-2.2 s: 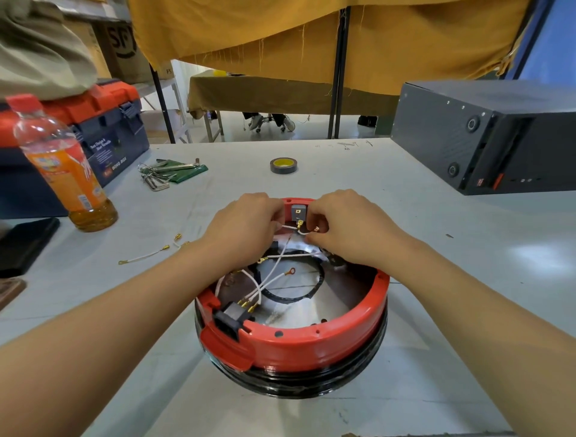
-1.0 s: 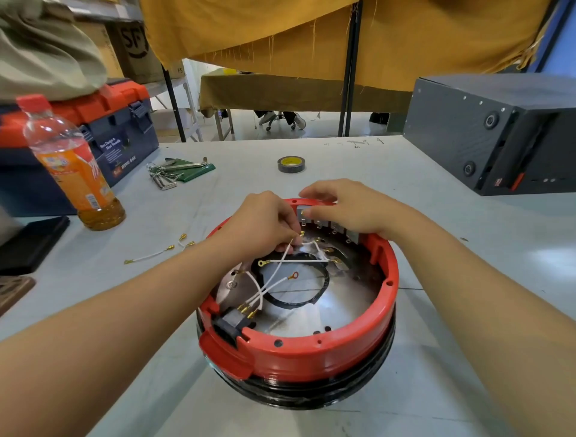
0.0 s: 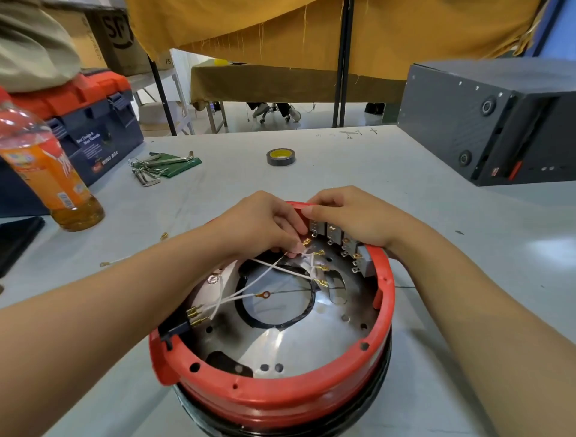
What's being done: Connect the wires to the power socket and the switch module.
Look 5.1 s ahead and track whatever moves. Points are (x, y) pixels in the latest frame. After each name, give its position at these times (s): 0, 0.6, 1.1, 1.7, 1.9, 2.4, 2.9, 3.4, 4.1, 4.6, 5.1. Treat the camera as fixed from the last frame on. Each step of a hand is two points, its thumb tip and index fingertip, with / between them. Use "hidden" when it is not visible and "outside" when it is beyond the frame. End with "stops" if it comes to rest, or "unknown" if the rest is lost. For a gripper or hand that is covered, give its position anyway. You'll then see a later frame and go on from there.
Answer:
white multi-terminal jumper wire: (310, 254) (319, 254) (318, 253) (320, 254) (320, 252) (322, 250) (318, 253) (319, 253) (317, 251) (321, 249) (321, 248)
left hand: (297, 251)/(304, 238) (310, 248)/(308, 248) (310, 243)/(308, 244) (314, 243)/(310, 247) (313, 243)/(310, 245) (313, 241)/(311, 244) (310, 241)/(309, 246) (308, 241)/(308, 246) (304, 233)/(305, 240) stops
right hand: (299, 208)/(298, 217) (305, 206)/(299, 219) (305, 206)/(300, 219) (305, 206)/(300, 219) (305, 205)/(300, 217) (304, 206)/(301, 218) (305, 207)/(301, 220) (306, 207)/(302, 220) (306, 205)/(299, 218) (304, 206)/(301, 222) (312, 214)/(303, 221)

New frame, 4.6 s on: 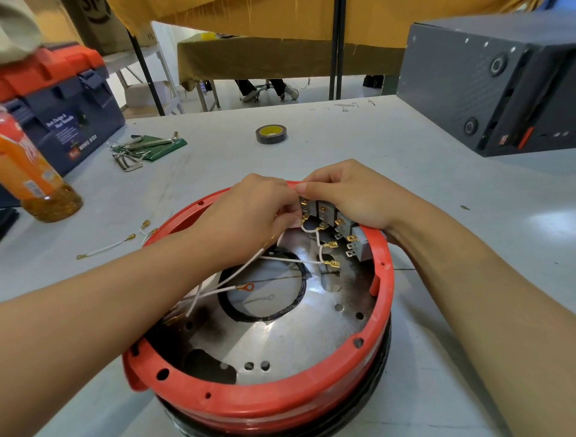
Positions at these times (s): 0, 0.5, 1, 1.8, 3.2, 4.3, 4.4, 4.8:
round red and black cooker base: (261, 306) (263, 307) (263, 301) (258, 295) (254, 294) stops
white multi-terminal jumper wire: (313, 232) (313, 231) (322, 234) (309, 238) (309, 245) stops
left hand: (298, 214)/(298, 219) (295, 212)/(300, 215) (316, 224)/(320, 229) (322, 223)/(315, 230) (314, 223)/(307, 234) (319, 222)/(310, 234) (319, 223)/(309, 235) (316, 222)/(305, 233)
right hand: (292, 185)/(290, 203) (302, 193)/(292, 202) (307, 190)/(297, 201) (305, 188)/(300, 198) (307, 186)/(299, 196) stops

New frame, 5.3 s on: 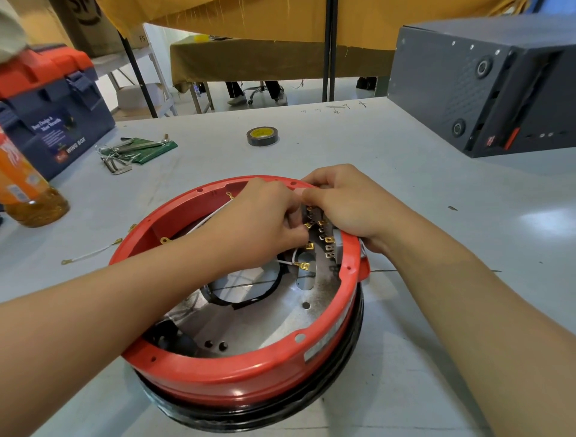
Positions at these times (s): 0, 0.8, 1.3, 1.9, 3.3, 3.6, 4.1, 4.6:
round red and black cooker base: (239, 298) (240, 298) (240, 298) (242, 298) (242, 298) (242, 298) (242, 297) (242, 287)
white multi-terminal jumper wire: (297, 250) (300, 232) (300, 233) (302, 232) (309, 231) (308, 231) (307, 231) (309, 249)
left hand: (302, 226)/(292, 237) (298, 221)/(305, 232) (301, 224)/(306, 229) (299, 224)/(307, 228) (306, 225)/(304, 227) (306, 226)/(304, 227) (299, 226)/(303, 229) (316, 237)/(319, 239)
right hand: (293, 189)/(286, 196) (292, 189)/(287, 196) (293, 189)/(286, 196) (292, 191)/(287, 197) (291, 190)/(293, 195) (297, 188)/(314, 201) (299, 189)/(312, 199) (300, 181)/(317, 196)

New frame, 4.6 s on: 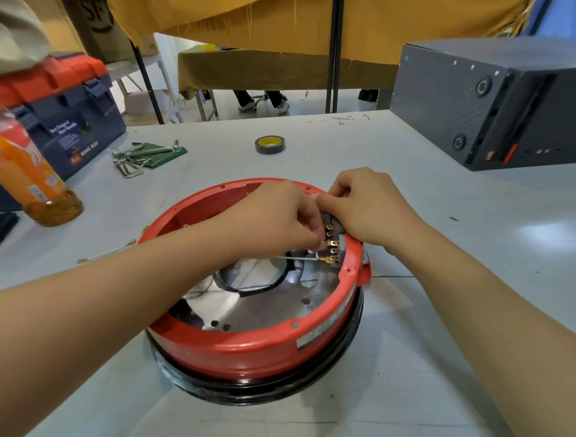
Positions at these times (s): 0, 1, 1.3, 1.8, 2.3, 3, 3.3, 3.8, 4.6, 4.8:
white multi-terminal jumper wire: (318, 253) (320, 245) (321, 245) (323, 244) (325, 243) (316, 247) (317, 247) (318, 247) (319, 245) (324, 245)
left hand: (325, 243)/(328, 244) (330, 248)/(324, 247) (330, 249)/(324, 247) (324, 243)/(320, 249) (327, 242)/(322, 249) (318, 241)/(327, 243) (318, 241)/(322, 244) (316, 238)/(317, 244) (313, 235)/(325, 241) (313, 244)/(322, 249)
right hand: (310, 189)/(325, 203) (309, 192)/(325, 206) (312, 196)/(324, 208) (314, 195)/(323, 209) (314, 195)/(323, 208) (313, 194)/(323, 208) (313, 194)/(323, 208) (313, 192)/(324, 207) (315, 193)/(323, 204) (319, 201)/(322, 203)

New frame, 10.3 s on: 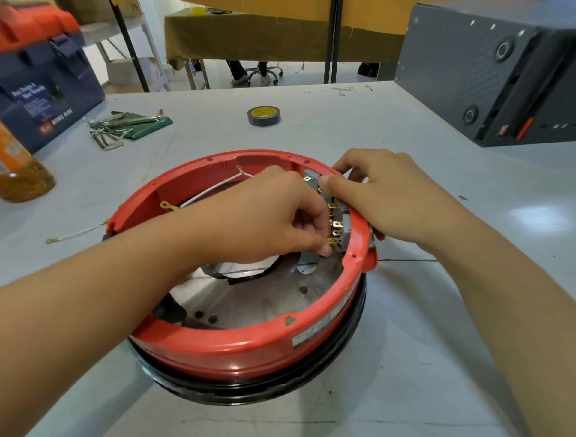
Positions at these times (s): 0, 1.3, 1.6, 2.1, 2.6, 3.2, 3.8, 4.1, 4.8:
round red and black cooker base: (239, 275) (238, 275) (237, 275) (240, 274) (258, 287) (289, 267) (299, 268) (297, 269) (264, 285)
white multi-terminal jumper wire: (330, 238) (331, 239) (332, 239) (332, 237) (309, 204) stops
short white wire with brass terminals: (79, 232) (79, 232) (79, 232) hidden hidden (52, 224) (86, 221) (54, 200) (223, 156)
left hand: (334, 250)/(326, 250) (321, 235)/(324, 247) (325, 235)/(327, 244) (321, 233)/(329, 242) (229, 180)/(239, 153) (113, 225)/(117, 218) (114, 224)/(113, 227) (95, 190)/(101, 187) (224, 183)/(239, 187)
right hand: (318, 168)/(322, 177) (320, 168)/(321, 180) (320, 169)/(324, 182) (318, 171)/(317, 183) (319, 175)/(308, 184) (310, 170)/(308, 172) (312, 167)/(307, 169) (312, 166)/(306, 168) (300, 130)/(281, 106)

